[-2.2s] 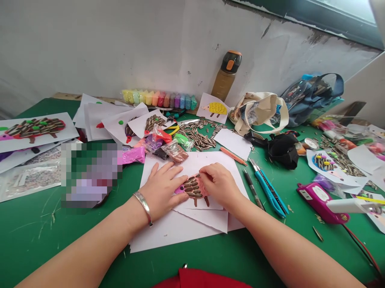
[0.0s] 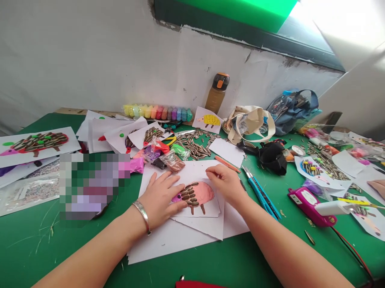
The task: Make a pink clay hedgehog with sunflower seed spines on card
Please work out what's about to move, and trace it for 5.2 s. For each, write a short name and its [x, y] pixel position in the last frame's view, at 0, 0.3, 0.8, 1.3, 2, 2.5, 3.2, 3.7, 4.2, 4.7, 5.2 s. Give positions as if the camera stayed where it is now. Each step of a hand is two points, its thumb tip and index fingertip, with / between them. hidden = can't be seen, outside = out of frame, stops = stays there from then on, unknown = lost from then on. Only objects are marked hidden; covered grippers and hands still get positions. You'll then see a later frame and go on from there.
striped sunflower seed: hidden [209, 150] [209, 149] [198, 186] [195, 186] [195, 185] [196, 186] [195, 186] [195, 186] [195, 186] hidden
striped sunflower seed: hidden hidden hidden hidden hidden hidden hidden hidden [204, 157] [205, 155] [200, 188]
right hand: [210, 173]/[205, 175] [212, 150]/[208, 154] [211, 152]/[206, 153] [206, 188]/[198, 191] [203, 186]/[194, 185] [202, 185]/[195, 184] [202, 185]/[200, 191] [206, 182]/[202, 184] [208, 157]/[203, 161] [209, 158]/[204, 160] [207, 187]/[201, 191]

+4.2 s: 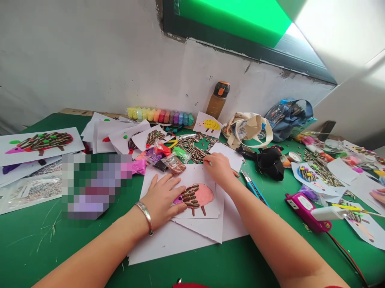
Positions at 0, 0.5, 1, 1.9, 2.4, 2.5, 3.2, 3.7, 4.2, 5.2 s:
striped sunflower seed: [205, 161] [206, 158] [200, 191] stops
right hand: [208, 161]/[204, 165] [209, 161]/[205, 164] [207, 190]/[202, 194] [204, 190]/[201, 192] [202, 190]/[199, 195] [202, 191]/[198, 197] [204, 191]/[200, 196] [205, 190]/[202, 196] [209, 176]/[208, 184] [211, 162]/[206, 164]

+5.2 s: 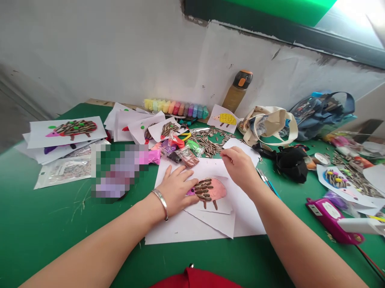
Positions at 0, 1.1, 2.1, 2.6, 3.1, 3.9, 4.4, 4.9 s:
striped sunflower seed: [223, 156] [212, 188] [210, 188] [211, 188] [211, 187] [211, 187] hidden hidden
striped sunflower seed: hidden hidden hidden hidden hidden [213, 152] [215, 189] [213, 190]
right hand: [226, 157]/[220, 158] [217, 189]/[213, 191] [214, 192]/[211, 194] [217, 191]/[215, 196] [220, 183]/[217, 188] [216, 153]/[214, 157] [221, 188]/[216, 191] [220, 188]/[216, 192]

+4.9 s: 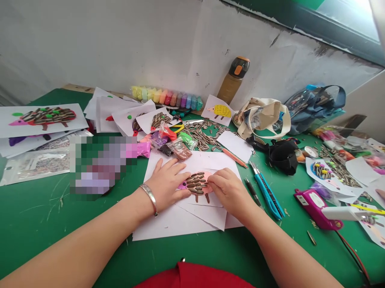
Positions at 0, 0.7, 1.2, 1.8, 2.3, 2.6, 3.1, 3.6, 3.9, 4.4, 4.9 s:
striped sunflower seed: hidden hidden hidden hidden hidden [212, 146] [213, 156] [208, 187] stops
right hand: [212, 182]/[207, 186] [212, 181]/[208, 185] [210, 182]/[207, 187] [213, 180]/[209, 184] [216, 155]/[214, 162] [217, 149]/[212, 151] [218, 158]/[211, 158] [211, 187]/[208, 189] stops

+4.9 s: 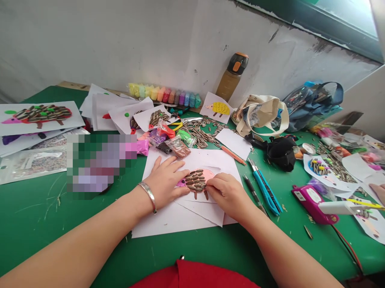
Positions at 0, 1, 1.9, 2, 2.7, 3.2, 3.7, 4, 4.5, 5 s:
left hand: [189, 188]/[190, 175] [191, 188]/[190, 175] [189, 188]/[190, 174] [189, 188]/[189, 175] [190, 188]/[189, 174] [190, 189]/[190, 175] [193, 186]/[190, 175] [192, 187]/[190, 174] [192, 186]/[190, 174] [196, 184]/[192, 176]
right hand: [208, 186]/[206, 189] [207, 190]/[200, 191] [205, 188]/[197, 188] [210, 184]/[203, 185] [202, 188]/[195, 188] [200, 188]/[194, 188] [203, 187]/[197, 188] [205, 188]/[199, 189] [208, 184]/[209, 192] [208, 184]/[209, 191]

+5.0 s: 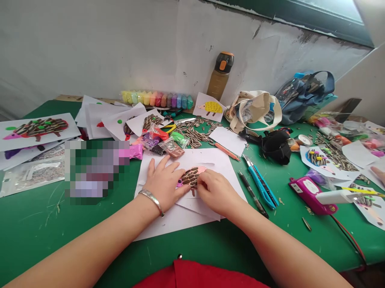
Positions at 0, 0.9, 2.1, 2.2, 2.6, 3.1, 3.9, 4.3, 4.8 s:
right hand: [201, 183]/[202, 190] [201, 186]/[193, 191] [196, 188]/[191, 188] [194, 187]/[192, 188] [198, 183]/[194, 186] [202, 185]/[197, 187] [192, 182]/[189, 187] [209, 173]/[208, 177] [210, 175]/[206, 179]

